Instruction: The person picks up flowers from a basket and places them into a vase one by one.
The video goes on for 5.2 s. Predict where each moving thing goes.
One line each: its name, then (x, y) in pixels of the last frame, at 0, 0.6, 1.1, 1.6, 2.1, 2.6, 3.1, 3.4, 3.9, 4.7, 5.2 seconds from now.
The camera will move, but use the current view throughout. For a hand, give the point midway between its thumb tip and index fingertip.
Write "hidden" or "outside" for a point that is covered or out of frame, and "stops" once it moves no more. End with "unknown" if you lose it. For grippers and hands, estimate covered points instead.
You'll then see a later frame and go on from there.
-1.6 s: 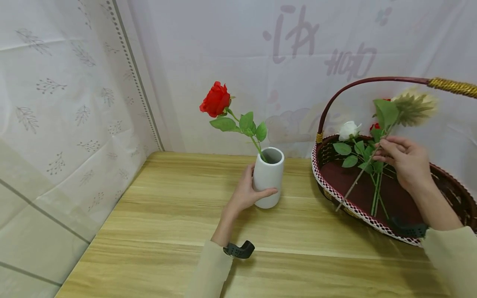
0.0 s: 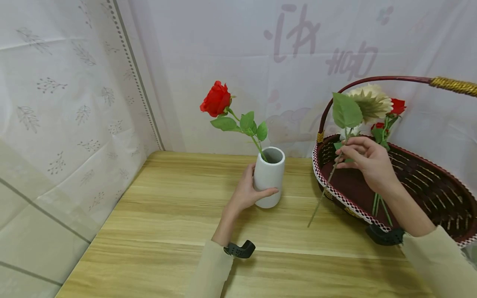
cream sunflower: (353, 126) (342, 108) (330, 87) (319, 70) (315, 58) (313, 49) (291, 59) (281, 67) (273, 75) (268, 87) (269, 84)
right hand: (340, 146) (328, 131) (317, 111) (306, 93) (301, 81) (296, 74) (280, 86) (273, 93) (267, 100) (263, 112) (264, 111)

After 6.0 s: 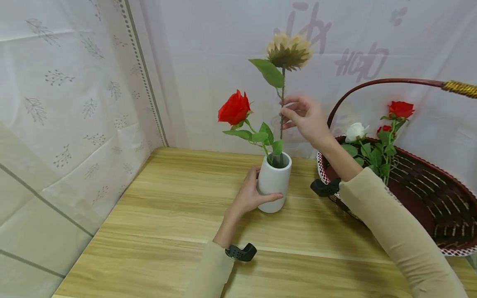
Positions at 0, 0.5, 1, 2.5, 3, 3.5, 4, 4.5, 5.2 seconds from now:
cream sunflower: (284, 77) (278, 91) (275, 101) (274, 108) (276, 117) stops
right hand: (276, 106) (273, 120) (271, 129) (271, 138) (273, 139) (275, 140) (283, 141) (291, 145) (305, 148)

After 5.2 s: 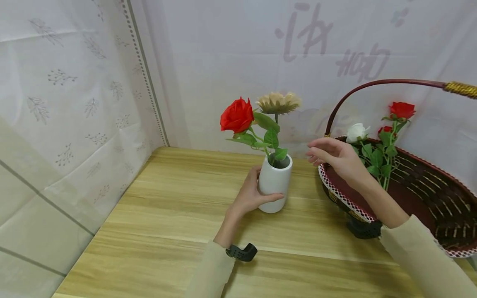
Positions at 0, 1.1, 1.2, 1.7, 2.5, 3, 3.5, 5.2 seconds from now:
right hand: (306, 149) (350, 144) (354, 142) (372, 138) (394, 138) (402, 141) (404, 147) unknown

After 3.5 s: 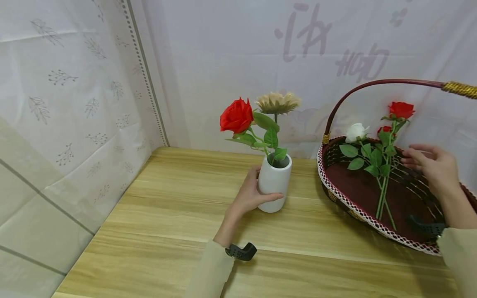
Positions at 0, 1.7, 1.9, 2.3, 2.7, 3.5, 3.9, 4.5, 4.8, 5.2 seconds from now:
small red rose: (385, 141) (385, 141) (385, 141) (392, 147) (406, 152) (413, 151) (415, 147) (420, 143) (415, 140) (416, 137)

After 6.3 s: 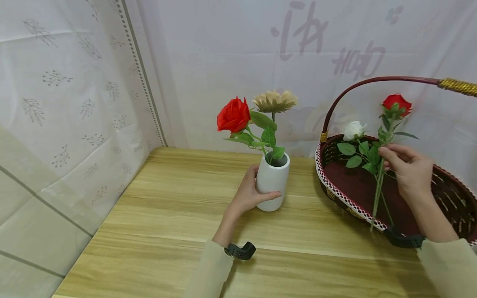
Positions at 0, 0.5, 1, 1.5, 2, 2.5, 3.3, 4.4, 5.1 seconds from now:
small red rose: (389, 137) (379, 135) (364, 134) (349, 130) (343, 116) (345, 95) (358, 76) (346, 75) (325, 94)
right hand: (380, 148) (370, 151) (354, 154) (340, 151) (333, 141) (331, 122) (334, 98) (318, 101) (300, 122)

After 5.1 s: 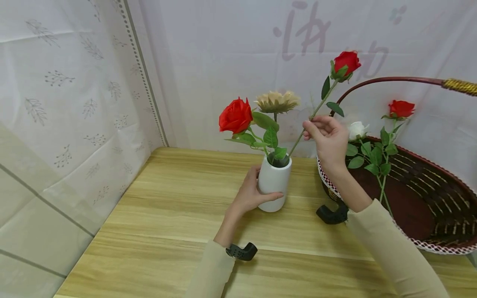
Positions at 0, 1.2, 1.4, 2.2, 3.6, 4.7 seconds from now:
small red rose: (328, 94) (308, 115) (309, 115) (309, 117) (305, 124) (302, 128)
right hand: (302, 122) (288, 142) (288, 142) (287, 146) (283, 153) (283, 154)

